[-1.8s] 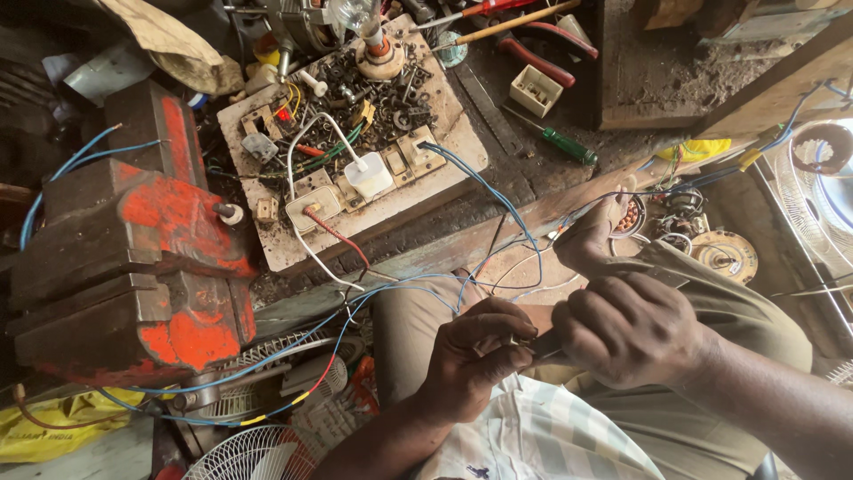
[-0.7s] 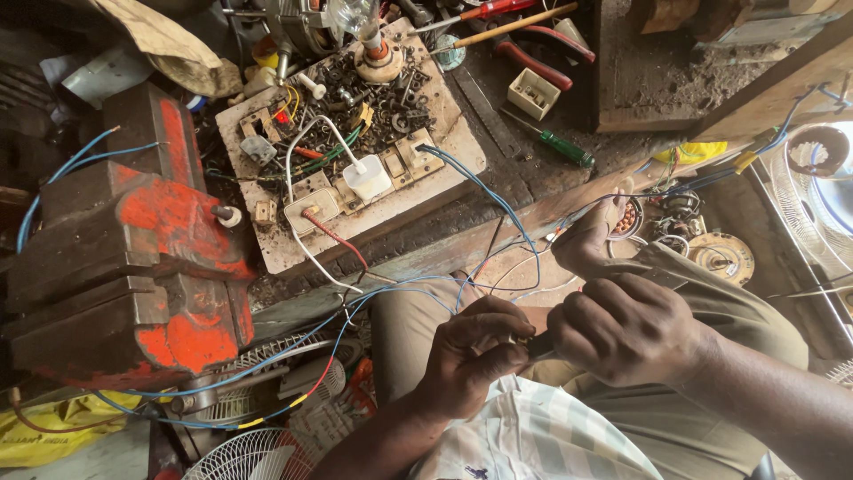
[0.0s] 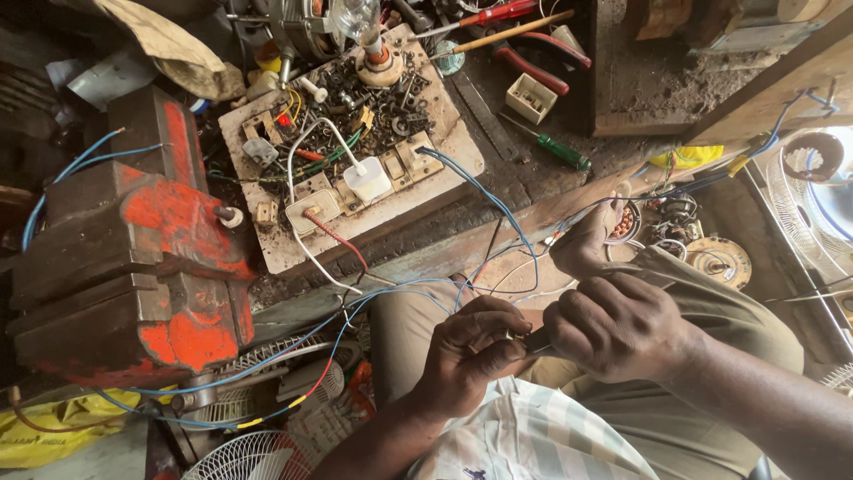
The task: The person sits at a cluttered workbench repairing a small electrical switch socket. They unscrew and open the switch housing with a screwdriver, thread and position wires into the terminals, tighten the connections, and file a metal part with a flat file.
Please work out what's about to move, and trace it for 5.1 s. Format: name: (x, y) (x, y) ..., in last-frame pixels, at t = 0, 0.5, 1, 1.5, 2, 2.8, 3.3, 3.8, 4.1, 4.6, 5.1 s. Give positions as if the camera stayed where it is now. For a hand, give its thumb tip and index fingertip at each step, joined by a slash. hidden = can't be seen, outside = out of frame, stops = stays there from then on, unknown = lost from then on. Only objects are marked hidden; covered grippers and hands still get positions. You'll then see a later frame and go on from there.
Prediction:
small brass switch contact: (514, 337) (516, 338) (523, 332) (493, 333) (499, 333) (507, 342) (509, 340) (507, 334) (505, 328) (512, 337) (517, 344)
left hand: (516, 350)/(521, 330) (518, 352)/(524, 331) (524, 347)/(527, 327) (503, 343)/(500, 327) (510, 344)/(507, 325) (519, 350)/(516, 332) (517, 348)/(519, 331) (519, 346)/(519, 325) (513, 341)/(514, 319) (516, 351)/(516, 333) (525, 354)/(526, 336)
right hand: (553, 326)/(563, 316) (555, 319)/(571, 312) (549, 331)/(584, 315) (533, 345)/(570, 322) (534, 335)/(552, 314) (545, 337)/(556, 316) (538, 339)/(564, 323) (537, 336)/(566, 324) (534, 334)/(567, 324) (547, 344)/(576, 326) (545, 341)/(568, 325)

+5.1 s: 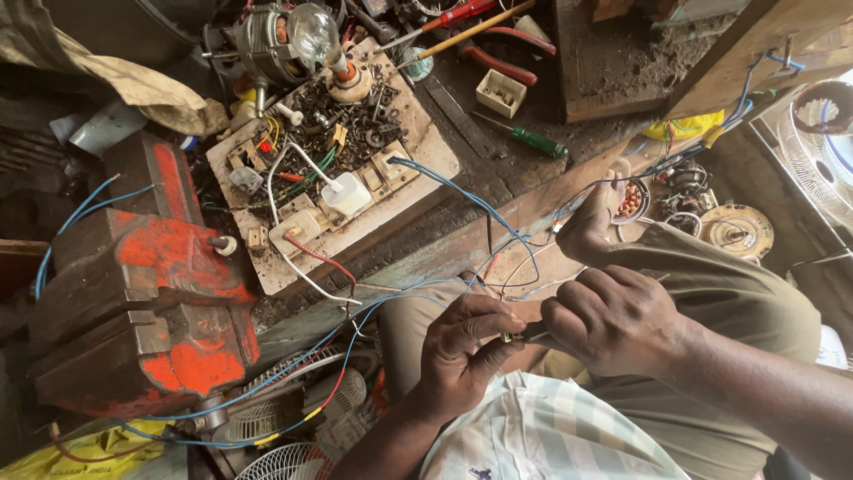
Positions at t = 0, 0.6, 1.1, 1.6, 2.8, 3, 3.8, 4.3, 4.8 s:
small brass switch contact: (512, 337) (517, 336) (520, 338) (522, 326) (526, 331) (503, 334) (482, 307) (472, 294) (475, 290)
flat metal file: (537, 332) (543, 336) (546, 341) (546, 333) (564, 341) (577, 315) (518, 295) (546, 299) (537, 292)
left hand: (521, 345)/(520, 328) (517, 348)/(519, 332) (526, 354)/(527, 333) (527, 341)/(533, 323) (534, 343)/(534, 327) (514, 340)/(509, 323) (530, 414)/(553, 405) (478, 307)/(474, 287) (479, 306)/(479, 290)
right hand: (541, 331)/(560, 313) (536, 341)/(579, 321) (548, 331)/(564, 310) (563, 320)/(568, 308) (555, 335)/(581, 306) (553, 320)/(581, 296) (508, 307)/(530, 305) (535, 310)/(547, 309) (523, 302)/(545, 304)

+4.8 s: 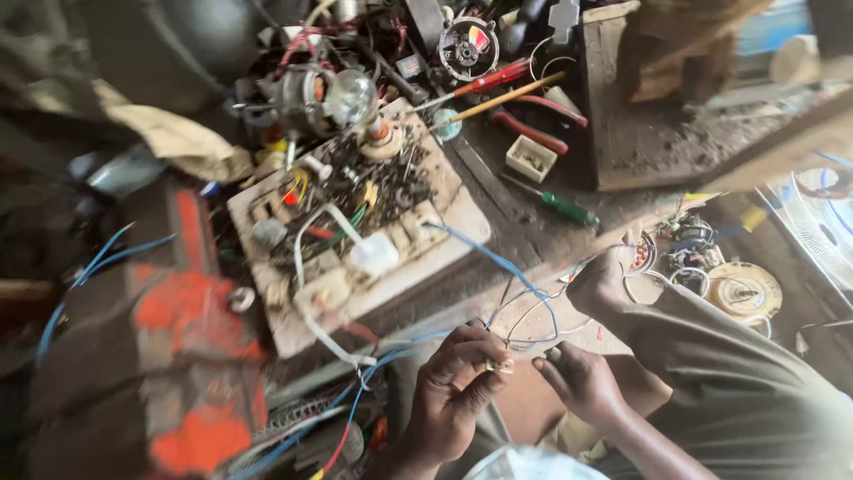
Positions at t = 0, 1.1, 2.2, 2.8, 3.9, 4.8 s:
small brass switch contact: (498, 365) (493, 428) (561, 403) (567, 411) (589, 441) (596, 447)
flat metal file: (552, 355) (543, 408) (588, 410) (595, 418) (626, 441) (632, 450)
left hand: (503, 383)/(503, 365) (496, 442)/(492, 424) (566, 416)/(570, 399) (567, 421)/(571, 404) (593, 456)/(597, 435) (598, 459)/(606, 438)
right hand: (537, 365)/(560, 368) (560, 421)/(544, 404) (598, 407)/(599, 384) (601, 414)/(615, 400) (637, 422)/(648, 410) (645, 432)/(654, 420)

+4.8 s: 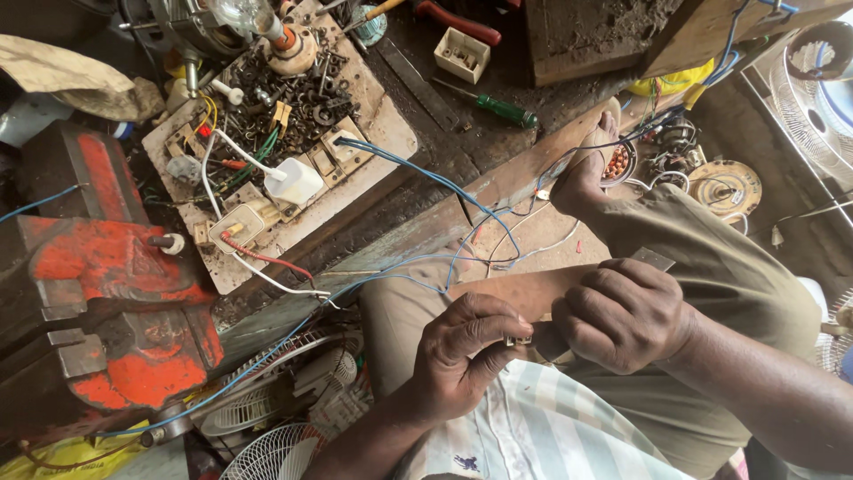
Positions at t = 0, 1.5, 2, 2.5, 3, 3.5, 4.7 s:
small brass switch contact: (518, 340) (511, 325) (510, 326) (507, 321) (506, 319) (506, 312) (510, 322)
flat metal file: (550, 340) (536, 323) (534, 322) (530, 317) (540, 326) (530, 317) (538, 329)
left hand: (522, 351)/(526, 331) (518, 337)/(519, 317) (517, 336)/(518, 316) (515, 327)/(514, 309) (508, 332)/(510, 313) (508, 328)/(513, 310) (511, 339)/(521, 319)
right hand: (565, 323)/(570, 310) (546, 315)/(558, 300) (545, 315)/(557, 300) (553, 306)/(566, 296) (554, 317)/(567, 301) (546, 304)/(560, 294) (546, 314)/(566, 305)

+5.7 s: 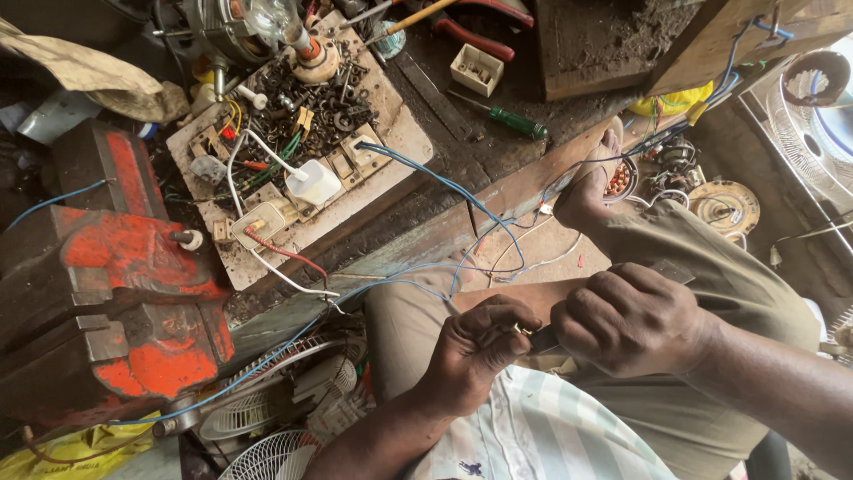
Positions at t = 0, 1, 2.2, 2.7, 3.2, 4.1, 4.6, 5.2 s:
small brass switch contact: (524, 329) (516, 326) (498, 318) (481, 308) (491, 308) (512, 315) (516, 228) (444, 128)
flat metal file: (544, 339) (549, 328) (568, 318) (510, 316) (521, 316) (526, 327) (558, 285) (536, 287)
left hand: (523, 345)/(532, 328) (518, 338)/(528, 322) (501, 331)/(502, 310) (478, 321)/(480, 301) (487, 321)/(489, 299) (508, 326)/(514, 315) (511, 241)/(522, 224) (443, 136)/(448, 120)
right hand: (569, 317)/(576, 312) (547, 324)/(572, 306) (544, 319)/(569, 294) (502, 326)/(526, 315) (508, 328)/(531, 313) (527, 334)/(542, 312) (541, 301)/(564, 284) (534, 301)/(545, 288)

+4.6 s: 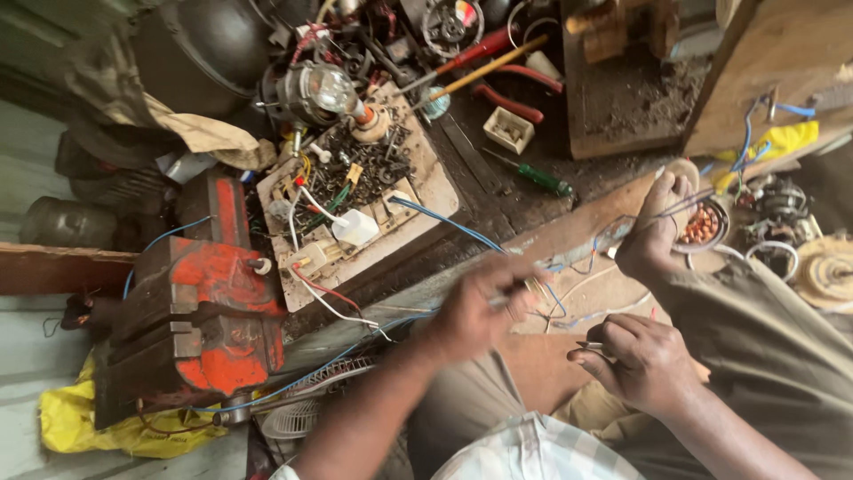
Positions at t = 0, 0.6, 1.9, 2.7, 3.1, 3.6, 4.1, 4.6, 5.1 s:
small brass switch contact: (533, 287) (481, 183) stops
flat metal file: (590, 345) (574, 344) (575, 346) (575, 343) (572, 341) (566, 340) (565, 340) (569, 328) (584, 344)
cream plastic switch housing: (508, 129) (508, 129) (508, 129) (518, 129) (512, 96) (466, 124) (467, 148) (478, 220) (521, 350)
left hand: (533, 297)/(546, 281) (482, 189)/(489, 174) (503, 124)/(520, 113) (508, 147)/(522, 108) (502, 116)/(495, 106) (429, 128)/(462, 115) (429, 152)/(449, 152) (441, 220)/(473, 222) (501, 323)/(518, 338)
right hand: (571, 360)/(598, 346) (569, 358)/(584, 346) (573, 362)/(573, 350) (570, 360)/(579, 348) (569, 360)/(572, 346) (562, 357)/(572, 340) (562, 358)/(568, 342) (566, 342)/(584, 334) (555, 391)/(575, 328)

